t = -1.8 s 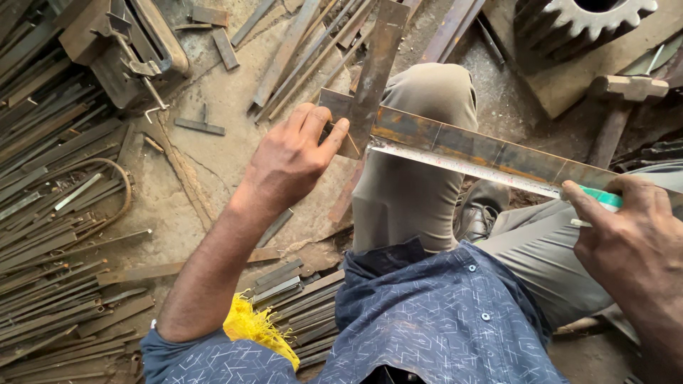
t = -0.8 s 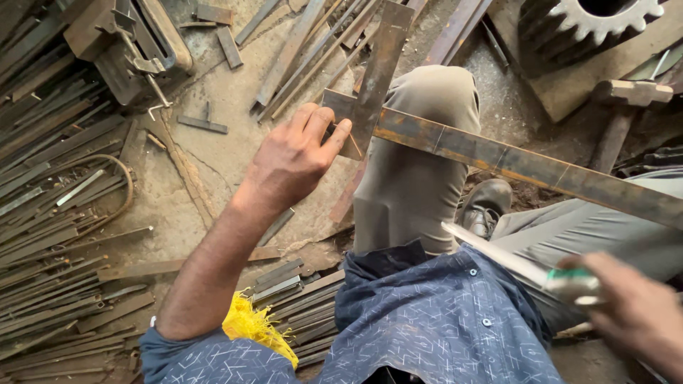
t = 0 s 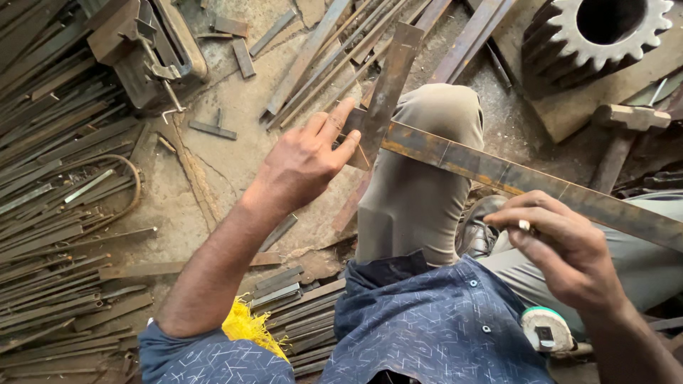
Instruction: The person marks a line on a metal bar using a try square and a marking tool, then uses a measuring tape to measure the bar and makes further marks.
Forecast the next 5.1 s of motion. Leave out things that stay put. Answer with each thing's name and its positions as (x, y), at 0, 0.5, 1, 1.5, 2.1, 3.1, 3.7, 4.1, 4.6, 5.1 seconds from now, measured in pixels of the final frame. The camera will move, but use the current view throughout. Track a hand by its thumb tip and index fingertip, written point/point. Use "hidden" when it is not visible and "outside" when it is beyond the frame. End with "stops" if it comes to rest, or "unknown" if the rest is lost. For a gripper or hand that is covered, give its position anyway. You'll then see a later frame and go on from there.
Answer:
steel try square: (382, 110) (395, 108) (410, 127) (418, 141) (424, 128) (426, 125) (427, 127) (424, 126) stops
long rusty flat metal bar: (518, 179) (527, 181) (546, 195) (563, 208) (553, 193) (579, 194) (580, 194) (569, 193) (562, 195) (575, 201)
green and white tape measure: (546, 330) (546, 330) (601, 318) (420, 123) (613, 217) (595, 221) (599, 221) (574, 301) (551, 336) (551, 336)
white chalk marking stick: (524, 225) (589, 290) (638, 339) (431, 156) (590, 242) hidden hidden (584, 316) (613, 305) (515, 198)
left hand: (333, 153)/(352, 130) (346, 157)/(378, 132) (360, 180)/(401, 150) (378, 185)/(412, 160) (374, 180)/(413, 151) (379, 175)/(406, 147) (376, 174)/(380, 156) (375, 170)/(381, 155) (382, 172)/(411, 153) (376, 174)/(405, 154)
right hand: (519, 237)/(495, 219) (562, 337)/(567, 307) (584, 338)/(618, 290) (427, 132)/(417, 98) (606, 235)/(583, 206) (591, 232)/(566, 209) (595, 232)/(571, 207) (587, 326)/(561, 274) (585, 294)/(556, 284) (504, 197)/(493, 186)

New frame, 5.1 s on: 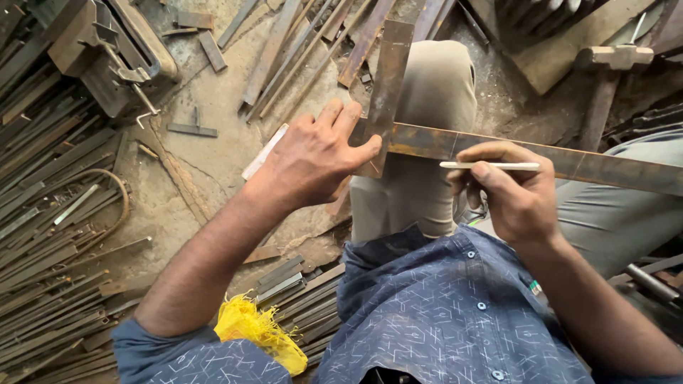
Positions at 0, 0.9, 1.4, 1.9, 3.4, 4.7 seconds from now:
steel try square: (383, 108) (380, 109) (379, 111) (378, 111) (320, 220) (502, 111)
long rusty flat metal bar: (550, 161) (531, 163) (531, 164) (527, 161) hidden (583, 153)
green and white tape measure: (536, 288) (536, 288) (536, 288) (536, 288) (536, 288) (539, 313)
white chalk marking stick: (490, 166) (415, 144) (414, 145) (402, 229) hidden hidden
left hand: (347, 162)/(373, 137) (340, 167)/(371, 140) (341, 168)/(371, 142) (337, 169)/(364, 140) (369, 312)/(346, 251) (488, 200)/(501, 151)
right hand: (478, 168)/(466, 157) (408, 145)/(400, 132) (407, 145)/(397, 134) (393, 233)/(381, 225) outside (534, 324)/(557, 294)

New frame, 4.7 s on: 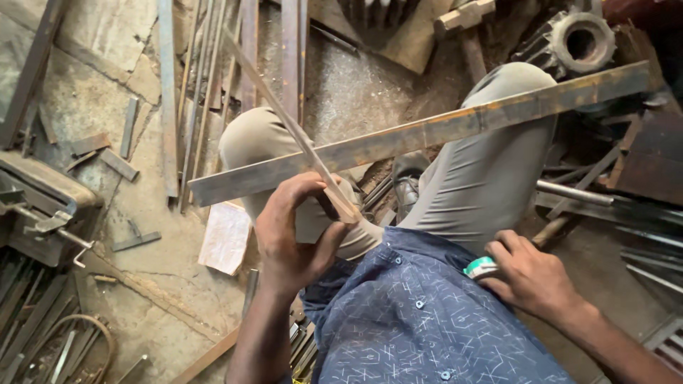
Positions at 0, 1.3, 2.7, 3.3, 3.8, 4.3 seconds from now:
steel try square: (304, 147) (342, 136) (344, 125) stops
green and white tape measure: (483, 269) (557, 120) (516, 121) (517, 123) (516, 123) (484, 246)
white chalk marking stick: hidden (547, 143) (506, 146) (505, 148) (502, 147) (490, 255)
left hand: (342, 218)/(316, 182) (340, 203)/(333, 172) (334, 194)/(335, 160) stops
right hand: (483, 281)/(489, 245) (559, 138)/(532, 122) (521, 151)/(494, 123) (518, 144)/(495, 125) (514, 139)/(492, 122) (499, 254)/(458, 231)

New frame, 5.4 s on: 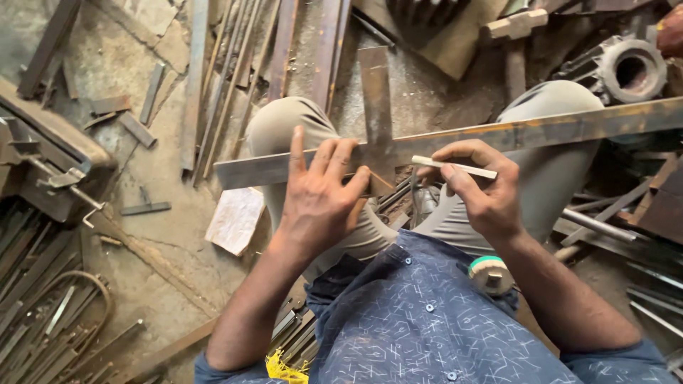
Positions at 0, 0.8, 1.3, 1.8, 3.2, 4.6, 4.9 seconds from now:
steel try square: (379, 130) (378, 132) (376, 133) (363, 132) (374, 170) (331, 126) (332, 125)
green and white tape measure: (491, 274) (491, 274) (491, 274) (491, 274) (427, 210) (585, 157) (580, 155)
white chalk marking stick: (455, 167) (426, 151) (424, 151) (484, 240) (442, 219) hidden hidden
left hand: (359, 200)/(362, 171) (357, 194)/(356, 175) (357, 196)/(356, 175) (348, 193)/(346, 177) (389, 223)/(380, 188) (319, 199)/(319, 164) (317, 197)/(319, 163)
right hand: (448, 169)/(436, 156) (419, 148)/(412, 138) (416, 150)/(409, 140) (484, 231)/(473, 243) (424, 222)/(431, 195) (583, 187)/(561, 152) (571, 186)/(554, 148)

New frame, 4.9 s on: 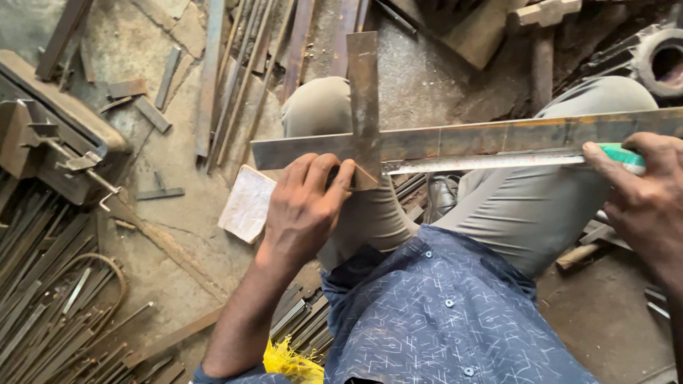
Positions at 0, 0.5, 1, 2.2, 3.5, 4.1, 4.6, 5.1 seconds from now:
green and white tape measure: (621, 159) (615, 153) (615, 154) (612, 153) (525, 274) (511, 283) (395, 118) (535, 116)
white chalk marking stick: hidden hidden hidden hidden (586, 252) (503, 201) (416, 147) hidden
left hand: (346, 195)/(350, 160) (343, 195)/(347, 160) (343, 193)/(348, 159) (341, 192)/(346, 160) (339, 197)/(343, 164) (339, 195)/(343, 163) (338, 197)/(341, 167) (335, 199)/(338, 169)
right hand: (605, 191)/(591, 151) (609, 192)/(583, 149) (613, 190)/(585, 148) (608, 187)/(582, 147) (544, 241)/(526, 236) (513, 297)/(511, 269) (387, 146)/(373, 119) (538, 131)/(509, 100)

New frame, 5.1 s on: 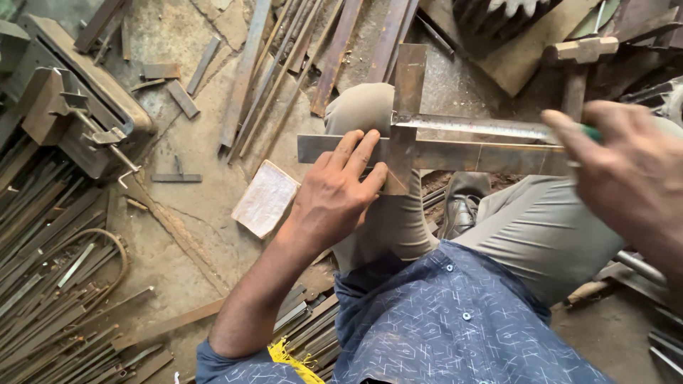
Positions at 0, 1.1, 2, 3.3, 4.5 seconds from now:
green and white tape measure: (585, 134) (620, 188) (627, 187) (533, 288) (526, 290)
right hand: (581, 151)/(556, 118) (618, 210)/(589, 178) (626, 201)/(595, 176) (547, 314)/(510, 270) (448, 170)/(442, 153)

